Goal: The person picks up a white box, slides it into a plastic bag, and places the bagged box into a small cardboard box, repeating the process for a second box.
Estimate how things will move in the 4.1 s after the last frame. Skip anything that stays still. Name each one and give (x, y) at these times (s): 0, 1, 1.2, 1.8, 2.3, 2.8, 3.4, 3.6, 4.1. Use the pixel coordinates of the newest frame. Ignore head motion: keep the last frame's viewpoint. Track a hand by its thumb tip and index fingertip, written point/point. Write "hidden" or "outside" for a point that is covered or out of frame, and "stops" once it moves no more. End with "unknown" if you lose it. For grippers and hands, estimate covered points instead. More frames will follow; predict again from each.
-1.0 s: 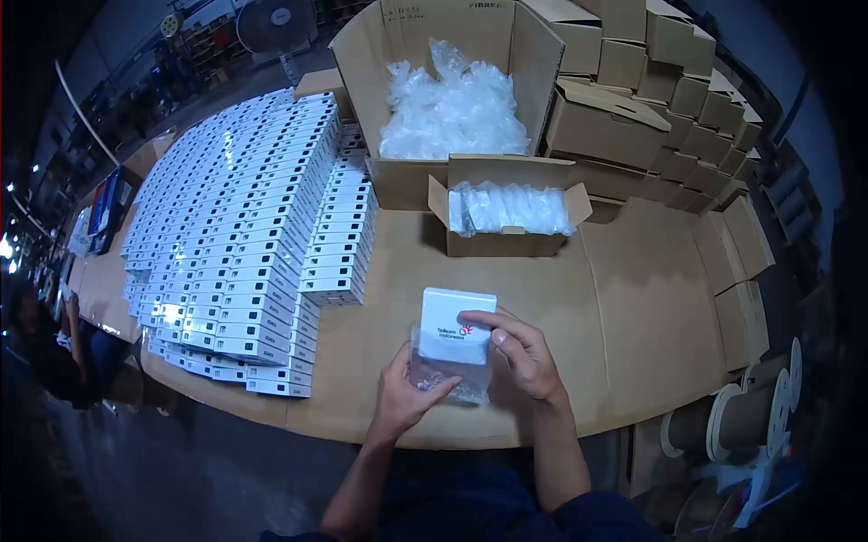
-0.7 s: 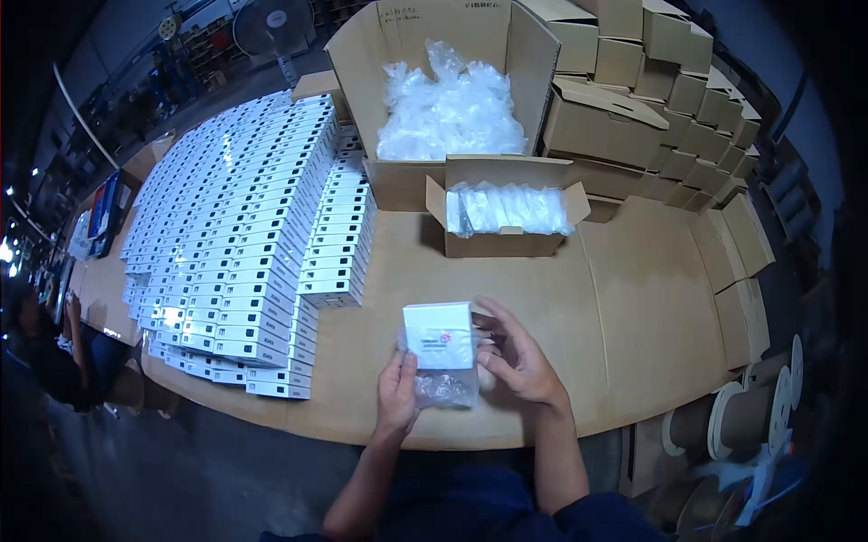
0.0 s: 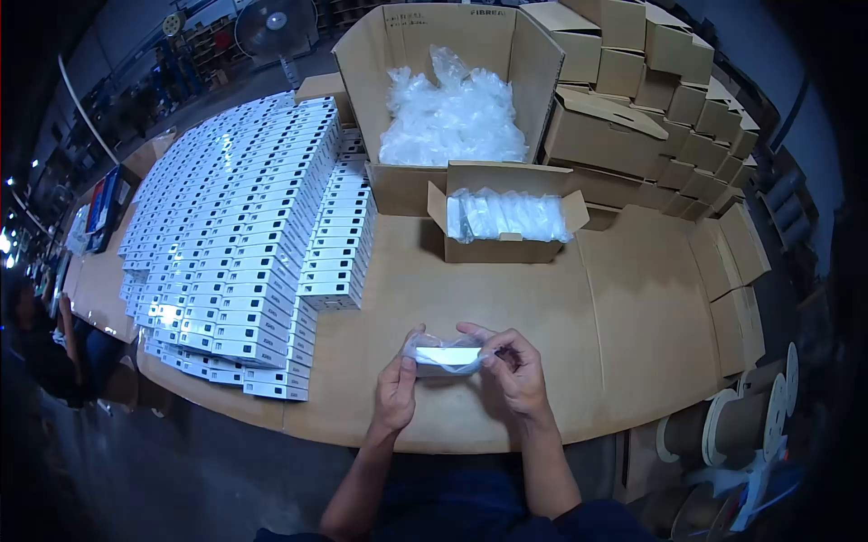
small white box with logo: (448, 359) (454, 363) (448, 370) (444, 360) (468, 241) (467, 204) (466, 205) (467, 209) (470, 214)
clear plastic bag: (446, 356) (454, 360) (448, 368) (444, 360) (468, 241) (467, 204) (466, 205) (467, 209) (470, 214)
left hand: (405, 357)/(420, 332) (420, 346)/(431, 347) (405, 345)/(415, 355) (436, 359)/(446, 348) (421, 277)/(403, 240) (431, 251)/(426, 208) (436, 244)/(432, 200) (430, 248)/(419, 200) (449, 245)/(425, 208)
right hand: (482, 353)/(484, 349) (459, 378)/(457, 358) (458, 379)/(456, 356) (470, 370)/(460, 348) (499, 261)/(505, 254) (476, 231)/(482, 202) (456, 225)/(465, 207) (446, 252)/(462, 210) (540, 234)/(543, 237)

